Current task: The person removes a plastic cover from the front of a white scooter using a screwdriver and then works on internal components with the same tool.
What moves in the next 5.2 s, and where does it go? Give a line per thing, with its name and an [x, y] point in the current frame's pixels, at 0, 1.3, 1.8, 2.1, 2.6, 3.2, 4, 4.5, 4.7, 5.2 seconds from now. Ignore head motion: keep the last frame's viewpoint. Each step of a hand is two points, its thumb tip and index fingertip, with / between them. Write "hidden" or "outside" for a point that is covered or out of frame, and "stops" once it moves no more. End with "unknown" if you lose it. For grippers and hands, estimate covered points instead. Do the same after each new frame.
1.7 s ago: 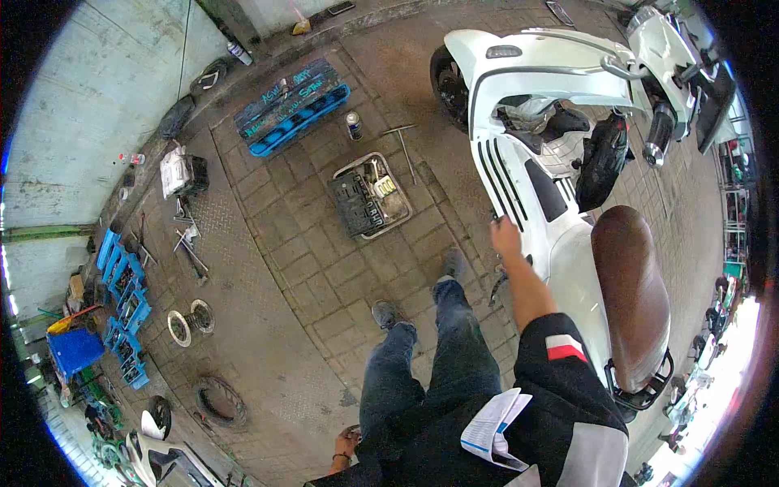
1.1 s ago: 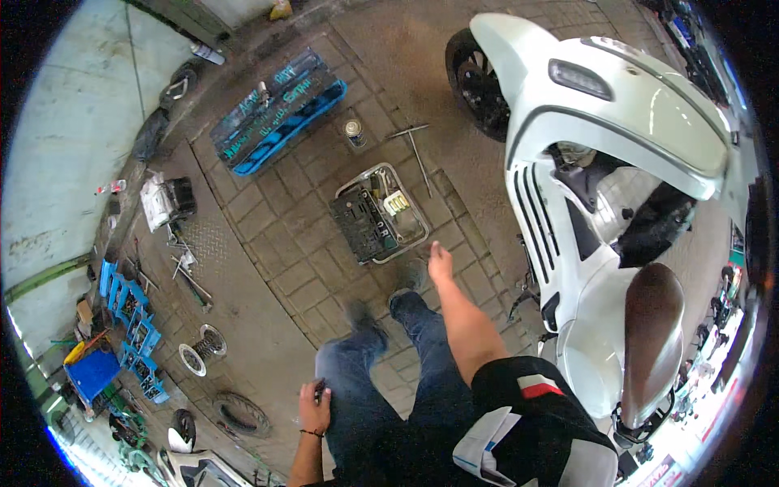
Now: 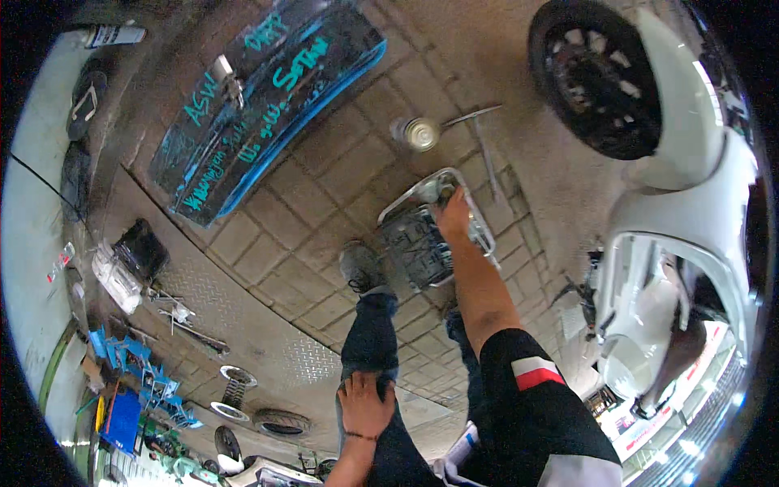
yellow-handled screwdriver: [443, 198] [696, 121] [691, 56] hidden hidden hidden hidden hidden hidden hidden
right hand: [436, 203]/[459, 185] [708, 120]/[683, 124] unknown

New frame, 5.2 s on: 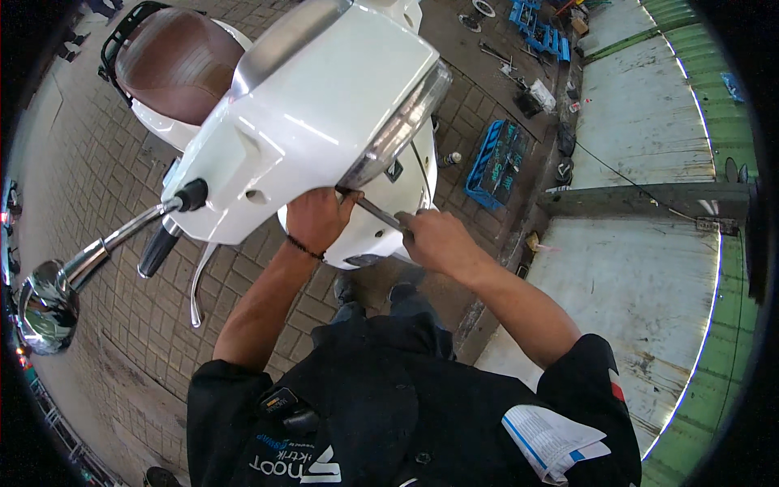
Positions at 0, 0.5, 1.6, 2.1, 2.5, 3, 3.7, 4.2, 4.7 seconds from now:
yellow-handled screwdriver: [403, 226] [395, 239] [398, 236] [394, 238] [388, 242] [398, 224] [385, 236] [396, 214] [387, 229]
left hand: [360, 196]/[333, 182] [355, 190]/[325, 171] [354, 188]/[327, 171] [354, 188]/[320, 163] [362, 183]/[323, 173] [352, 170]/[319, 163] [362, 156]/[315, 155] [356, 161]/[317, 167] [353, 155]/[312, 145]
right hand: [409, 236]/[404, 221] [388, 257]/[394, 233] [398, 244]/[403, 232] [391, 241]/[396, 229] [385, 247]/[393, 232] [397, 230]/[401, 222] [386, 244]/[391, 231] [400, 226]/[399, 222] [386, 236]/[390, 224]

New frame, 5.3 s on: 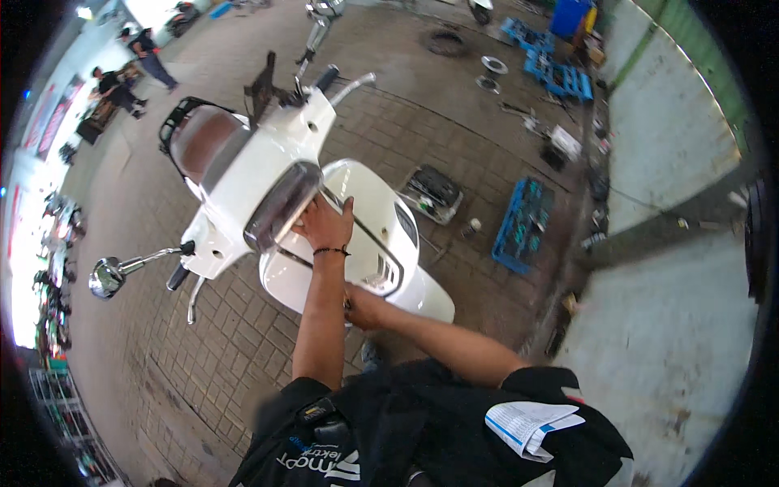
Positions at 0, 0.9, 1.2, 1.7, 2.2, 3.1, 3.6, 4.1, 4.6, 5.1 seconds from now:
yellow-handled screwdriver: [347, 304] [350, 305] [355, 287] [344, 299] [341, 303] [375, 302] [360, 316] [369, 308] [389, 312] [389, 309]
left hand: [350, 202]/[311, 186] [346, 210]/[319, 191] [289, 264]/[274, 252] [305, 255]/[294, 242] [321, 258]/[292, 235] [317, 266]/[295, 237] [318, 265]/[292, 235] [338, 276]/[303, 250] stops
right hand: [335, 308]/[333, 279] [337, 299]/[341, 290] [353, 294]/[352, 284] [336, 307]/[348, 289] [330, 315]/[345, 295] [372, 308]/[376, 294] [348, 322]/[365, 304] [363, 318]/[374, 300] [385, 320]/[388, 304] [386, 316]/[388, 303]

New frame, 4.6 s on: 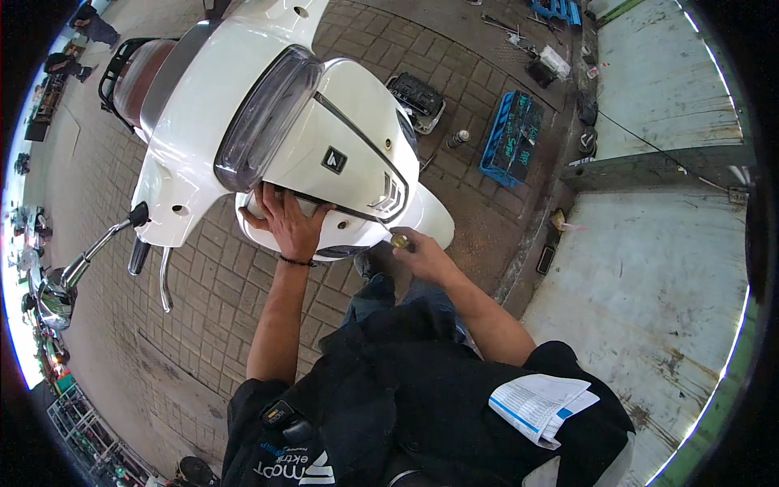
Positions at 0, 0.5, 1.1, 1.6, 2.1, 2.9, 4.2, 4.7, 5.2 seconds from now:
yellow-handled screwdriver: [398, 241] [397, 237] [388, 240] [394, 230] [383, 244] [385, 246] [398, 144] [402, 151] [297, 226]
left hand: [333, 203]/[291, 184] [336, 207]/[286, 184] [332, 209]/[287, 187] [335, 208]/[286, 184] [333, 206]/[286, 187] [337, 207]/[287, 181] [327, 188]/[276, 185] [313, 188]/[282, 187] [311, 185]/[279, 180]
right hand: [395, 251]/[394, 231] [397, 246]/[394, 230] [383, 245]/[386, 231] [391, 238]/[388, 229] [377, 247]/[382, 233] [382, 256]/[388, 234] [410, 154]/[403, 139] [413, 161]/[403, 140] [314, 215]/[279, 206]

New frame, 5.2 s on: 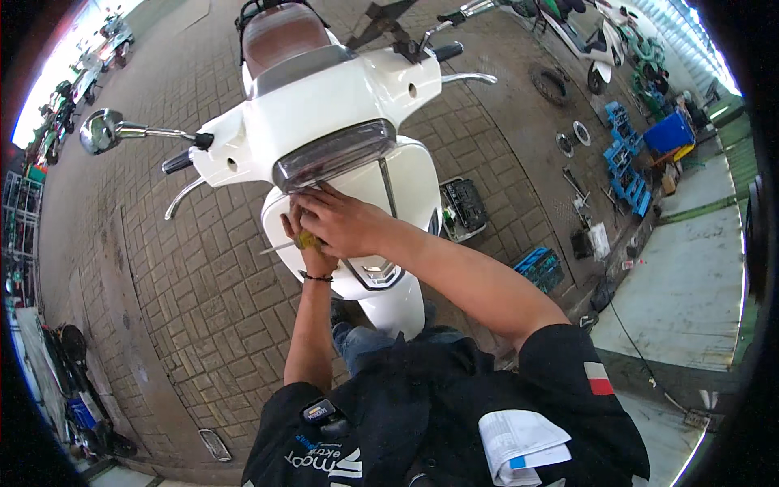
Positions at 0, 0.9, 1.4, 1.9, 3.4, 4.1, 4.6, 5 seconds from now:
yellow-handled screwdriver: [303, 241] [311, 219] [422, 233] [418, 251] [411, 249] [414, 240] [409, 243] [408, 243]
left hand: [334, 220]/[315, 199] [320, 224]/[308, 206] [317, 190]/[302, 200] [322, 187]/[306, 187] [310, 193]/[298, 188] [301, 200]/[293, 189] [300, 206]/[290, 193] [319, 195]/[308, 185]
right hand: [320, 244]/[302, 218] [330, 230]/[316, 201] [423, 243]/[429, 227] [419, 261]/[423, 241] [412, 268]/[414, 246] [417, 264]/[417, 237] [406, 263]/[411, 238] [406, 260]/[411, 241]

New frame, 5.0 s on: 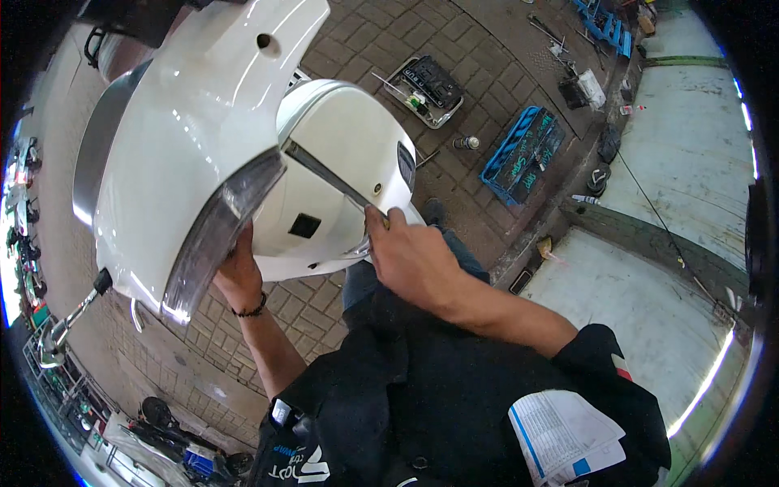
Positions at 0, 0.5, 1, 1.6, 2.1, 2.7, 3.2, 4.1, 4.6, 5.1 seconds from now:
yellow-handled screwdriver: [379, 219] [373, 213] [387, 191] [374, 206] [382, 187] [381, 167] [377, 167] [410, 234] [402, 230] [394, 238]
left hand: [247, 219]/[229, 210] [247, 212]/[224, 205] [248, 204]/[220, 199] [247, 206]/[220, 200] [250, 203]/[224, 195] [250, 211]/[216, 204] [238, 211]/[206, 203] [230, 205]/[209, 192] [235, 210]/[210, 203] [230, 215]/[209, 206]
right hand: [385, 245]/[382, 213] [380, 235]/[381, 213] [402, 205]/[385, 185] [385, 225]/[383, 209] [400, 200]/[378, 179] [396, 181]/[372, 162] [388, 179]/[384, 160] [413, 247]/[409, 226] [404, 238]/[406, 229] [397, 250]/[400, 236]

